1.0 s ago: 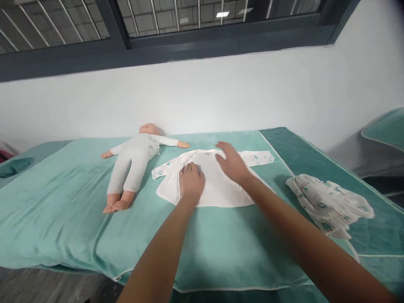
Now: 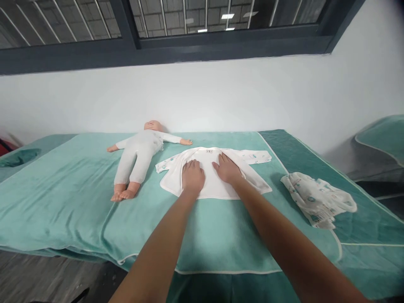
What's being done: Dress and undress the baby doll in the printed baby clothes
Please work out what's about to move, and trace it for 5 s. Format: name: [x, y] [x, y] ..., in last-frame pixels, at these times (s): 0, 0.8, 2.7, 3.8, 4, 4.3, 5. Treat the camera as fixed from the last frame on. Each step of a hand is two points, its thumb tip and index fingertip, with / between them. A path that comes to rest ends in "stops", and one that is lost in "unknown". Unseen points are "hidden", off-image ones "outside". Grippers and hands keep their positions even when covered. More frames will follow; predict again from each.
baby doll: [143, 147] [143, 147] [212, 162] [222, 166] [222, 168] stops
printed baby shirt: [211, 175] [211, 175] [211, 175] [195, 182] stops
right hand: [214, 162]/[220, 155] [213, 176]/[218, 165] [209, 135]/[216, 130] [184, 156]/[187, 152] [181, 157]/[188, 154] [184, 157]/[191, 155] [188, 156]/[191, 158]

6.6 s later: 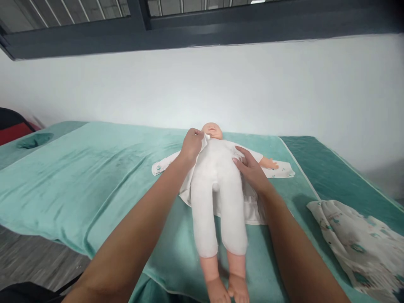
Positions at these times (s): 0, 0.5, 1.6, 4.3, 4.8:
printed baby shirt: [191, 177] [205, 177] [202, 172] stops
left hand: [202, 134]/[201, 137] [208, 150]/[207, 155] [151, 166]/[152, 156] [179, 199]/[178, 197] [179, 199]/[177, 197]
right hand: [233, 158]/[234, 148] [236, 156]/[235, 152] [240, 155]/[236, 162] unknown

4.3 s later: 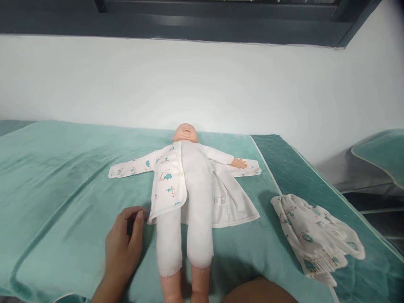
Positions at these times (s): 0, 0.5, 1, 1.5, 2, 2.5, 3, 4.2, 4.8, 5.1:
baby doll: [187, 177] [187, 177] [187, 177] [188, 181] [188, 183] [182, 186] [181, 185] [182, 181] stops
printed baby shirt: [174, 178] [174, 178] [174, 178] [174, 178] [226, 189] [223, 184] [219, 174] [189, 173] [175, 175] [177, 175]

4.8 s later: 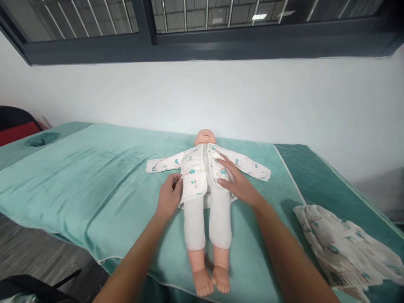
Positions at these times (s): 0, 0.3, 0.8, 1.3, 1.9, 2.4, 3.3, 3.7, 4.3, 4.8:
printed baby pants: [346, 250] [346, 250] [346, 250] [346, 250] [346, 250] [346, 250] [346, 250] [346, 250] [346, 250] [335, 243]
left hand: [182, 180]/[183, 178] [179, 191]/[182, 187] [178, 205]/[183, 197] [176, 204]/[181, 203] [171, 192]/[173, 190] [192, 160]/[199, 163] [180, 155]/[189, 154] [184, 159]/[191, 158] [184, 183]/[184, 176] [176, 194]/[178, 186]
right hand: [217, 181]/[215, 160] [229, 196]/[232, 175] [234, 200]/[237, 198] [234, 198]/[228, 179] [228, 190]/[218, 182] [228, 164]/[230, 168] [254, 167]/[255, 164] [255, 170]/[261, 168] [318, 273]/[322, 250] [313, 236]/[323, 236]

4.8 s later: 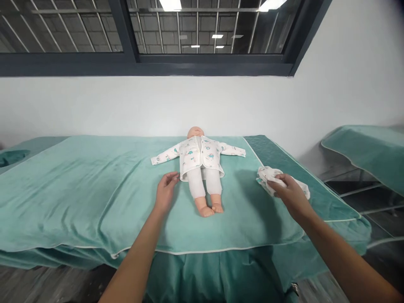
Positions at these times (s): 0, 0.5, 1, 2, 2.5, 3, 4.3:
printed baby pants: [280, 183] [208, 178] [203, 180] [207, 175] [201, 180] [197, 159] [199, 198]
left hand: [178, 177]/[178, 174] [184, 170]/[198, 171] [194, 171]/[189, 154] [225, 189]/[209, 155] [190, 156]/[192, 160] [149, 138]/[150, 122] [206, 145]/[208, 153]
right hand: [268, 181]/[273, 181] [215, 200]/[214, 197] [213, 203]/[207, 191] [216, 171]/[213, 143] [223, 167]/[206, 149] [245, 144]/[230, 151] [202, 166]/[203, 170]

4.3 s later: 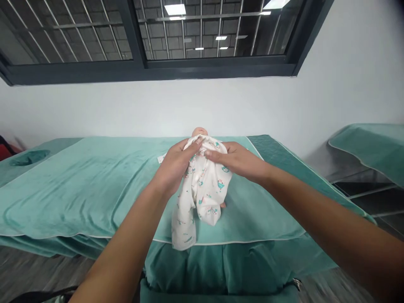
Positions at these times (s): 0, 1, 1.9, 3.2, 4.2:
baby doll: [200, 132] [200, 132] [200, 132] [207, 153] [205, 153]
printed baby pants: [202, 185] [204, 185] [218, 219] [209, 185] [206, 175]
left hand: [208, 140]/[210, 148] [210, 165]/[220, 164] [217, 197]/[217, 198] [213, 161]/[213, 159] [202, 161]/[201, 163]
right hand: [204, 159]/[206, 164] [214, 148]/[204, 154] [231, 197]/[222, 201] [227, 160]/[226, 165] [210, 152]/[212, 154]

